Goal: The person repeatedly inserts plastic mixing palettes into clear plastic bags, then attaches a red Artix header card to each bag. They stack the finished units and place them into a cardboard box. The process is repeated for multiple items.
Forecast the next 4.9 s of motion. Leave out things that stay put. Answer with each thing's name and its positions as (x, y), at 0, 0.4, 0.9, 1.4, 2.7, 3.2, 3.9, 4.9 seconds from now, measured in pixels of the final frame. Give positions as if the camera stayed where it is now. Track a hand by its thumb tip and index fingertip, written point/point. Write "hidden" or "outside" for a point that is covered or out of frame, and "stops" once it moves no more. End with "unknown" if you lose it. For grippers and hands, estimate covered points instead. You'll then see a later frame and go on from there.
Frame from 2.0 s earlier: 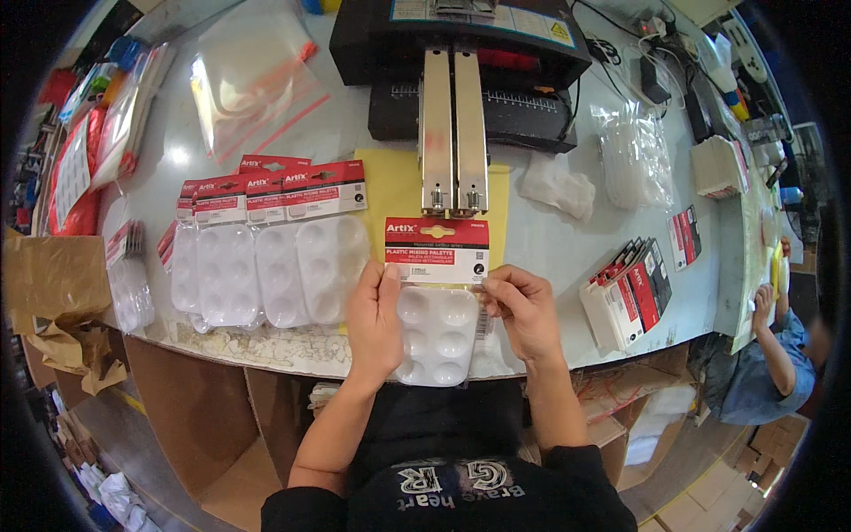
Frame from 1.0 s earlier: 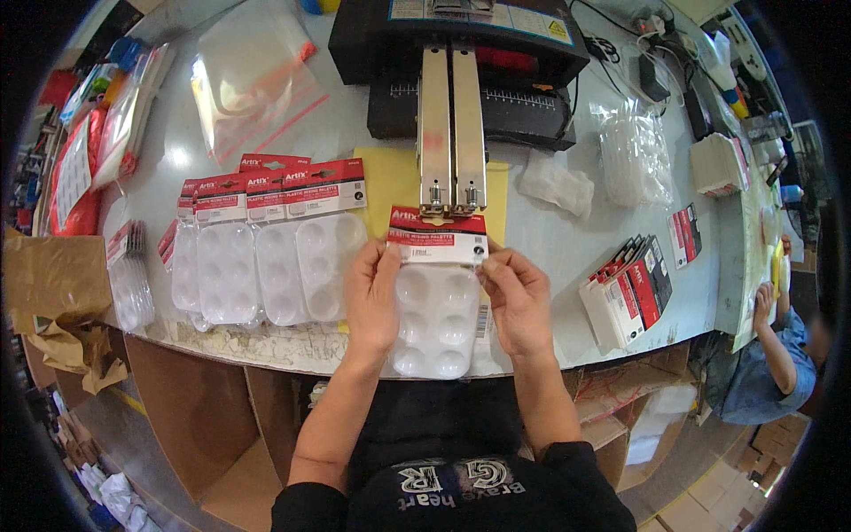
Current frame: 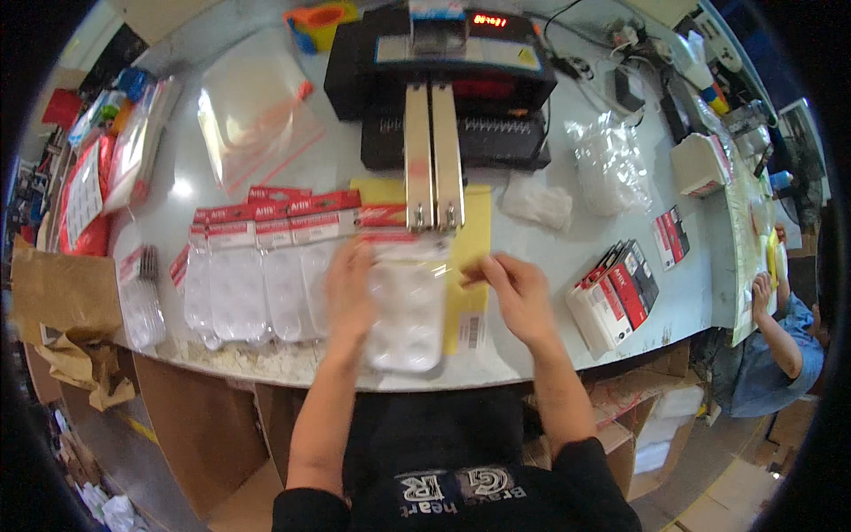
bagged white palette with red header card: (404, 293) (278, 296) (226, 287) stops
stack of bagged white palettes: (612, 166) (612, 166) (620, 172) (453, 350) (459, 366) stops
bagged white palette: hidden hidden hidden hidden (446, 380) (418, 373) (427, 310) (300, 314)
red Artix header card: hidden hidden hidden hidden (482, 308) (426, 294) (416, 221) (301, 245)
left hand: (350, 245)/(355, 257) (363, 302)/(349, 253) (394, 310)/(386, 268) (464, 344)/(418, 293) (435, 337)/(441, 334) (380, 317)/(394, 320) (383, 245)/(390, 264) (409, 311)/(402, 317)
right hand: (495, 257)/(485, 265) (610, 173)/(636, 178) (605, 185)/(615, 176) (468, 367)/(486, 324) (464, 330)/(479, 300) (474, 318)/(480, 308) (475, 249)/(470, 258) (594, 329)/(638, 267)

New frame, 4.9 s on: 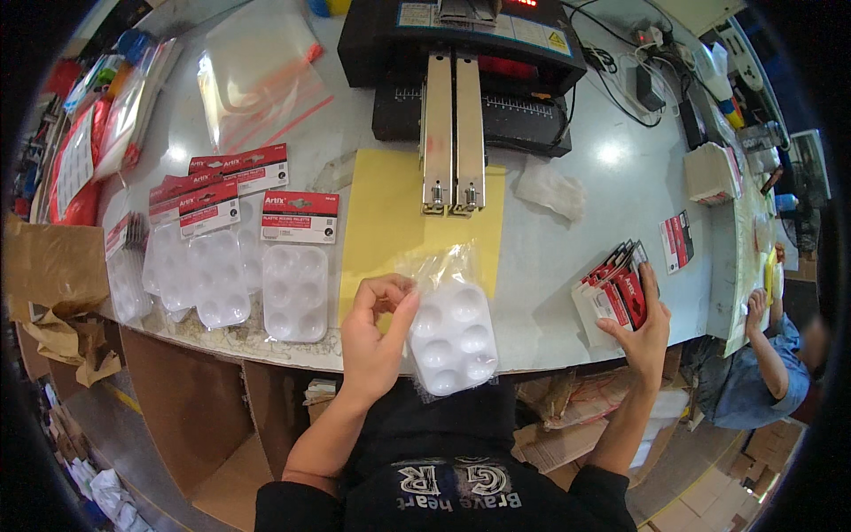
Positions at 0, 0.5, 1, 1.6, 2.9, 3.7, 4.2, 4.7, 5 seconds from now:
bagged white palette: (452, 335) (451, 375) (439, 380) (430, 356) (300, 288) stops
red Artix header card: (628, 298) (497, 304) (466, 293) (431, 260) (284, 214) stops
bagged white palette: hidden hidden hidden hidden (444, 340) (448, 381) (430, 360) (436, 289) (397, 298)
red Artix header card: hidden hidden hidden hidden (625, 298) (490, 309) (445, 274) (432, 195) (398, 203)
left hand: (414, 295)/(406, 301) (445, 331)/(455, 328) (414, 313)/(420, 321) (382, 273)/(396, 283) (410, 296)/(405, 299) (440, 328)/(440, 327) (387, 294)/(402, 302) (394, 213)/(401, 231) (348, 228)/(344, 225)
right hand: (597, 326)/(645, 268) (484, 326)/(498, 293) (483, 315)/(494, 283) (488, 291)/(484, 299) (602, 308)/(640, 278) (471, 332)/(490, 296) (492, 318)/(489, 321) (487, 222)/(481, 233) (569, 238)/(552, 249)

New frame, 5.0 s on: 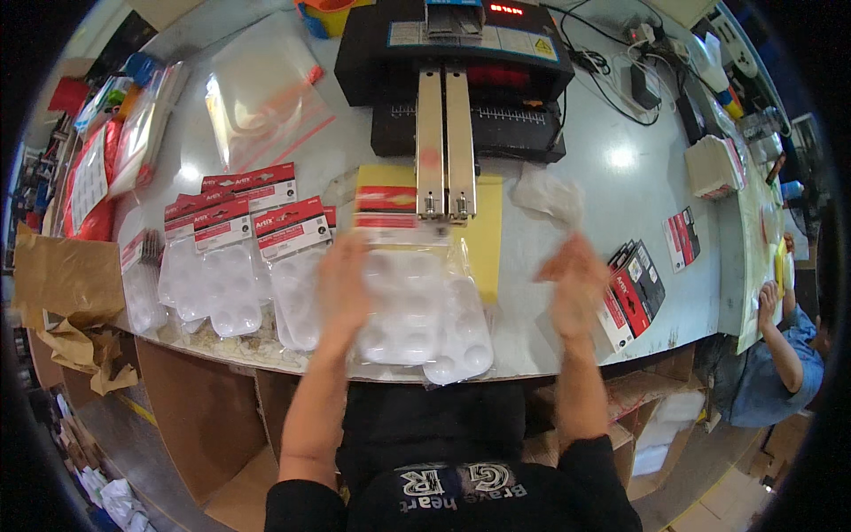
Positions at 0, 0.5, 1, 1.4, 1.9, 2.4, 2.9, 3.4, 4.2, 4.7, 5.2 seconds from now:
bagged white palette: (400, 306) (316, 291) stops
red Artix header card: (399, 215) (301, 223) stops
bagged white palette: hidden (452, 329) (429, 357) (425, 361) (458, 372) (450, 370) (428, 365) (432, 297) (334, 281) stops
red Artix header card: hidden (627, 296) (647, 294) (666, 275) (511, 302) (476, 297) (438, 282) (424, 206) (304, 216) stops
bagged white palette: hidden hidden hidden hidden hidden hidden hidden hidden (438, 333) (445, 360) (458, 374)
red Artix header card: hidden hidden hidden hidden hidden hidden hidden hidden (634, 274) (647, 266) (488, 304)
left hand: (353, 240)/(349, 238) (411, 295)/(396, 293) (412, 306)/(431, 300) (406, 316)/(427, 311) (451, 332)/(464, 330) (424, 319)/(433, 320) (386, 305)/(400, 310) (388, 229)/(396, 247) (414, 283)/(397, 282) (434, 312)/(446, 308) (439, 323)/(443, 323)
right hand: (566, 241)/(551, 253) (600, 317)/(650, 266) (643, 295)/(661, 277) (648, 285)/(666, 264) (495, 329)/(513, 299) (486, 320)/(499, 293) (493, 326)/(488, 329) (481, 237)/(473, 245) (609, 299)/(653, 250) (623, 275)/(644, 252) (477, 325)/(495, 300)

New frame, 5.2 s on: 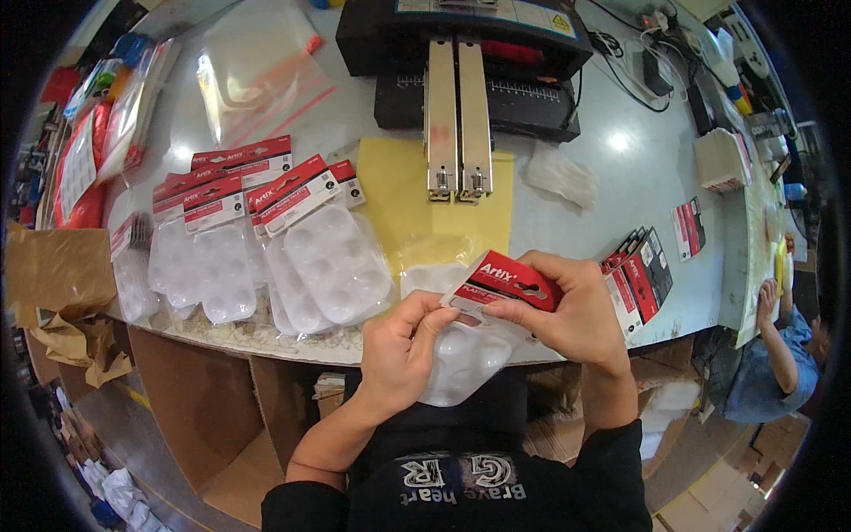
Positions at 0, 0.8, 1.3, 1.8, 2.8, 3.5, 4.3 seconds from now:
bagged white palette: (465, 362) (466, 359) (449, 343) (437, 288) (304, 234) stops
red Artix header card: (503, 290) (485, 286) (457, 257) (432, 192) (318, 155) stops
bagged white palette: hidden hidden hidden hidden (443, 315) (440, 334) (464, 358)
red Artix header card: hidden hidden hidden hidden hidden (636, 278) (503, 291)
crumpled white cloth: (561, 176) (561, 176) (561, 176) (561, 176) (562, 159) (547, 204) (547, 204)
left hand: (447, 308)/(451, 308) (436, 303)/(442, 304) (405, 278)/(417, 280) (389, 213)/(397, 225) (402, 275)/(388, 260) (408, 267)/(420, 270) (453, 308)/(454, 306)
right hand: (488, 311)/(507, 284) (484, 306)/(500, 271) (507, 292)/(501, 300) (490, 225)/(486, 238) (565, 159)/(570, 161) (610, 304)/(657, 255) (493, 318)/(505, 287)

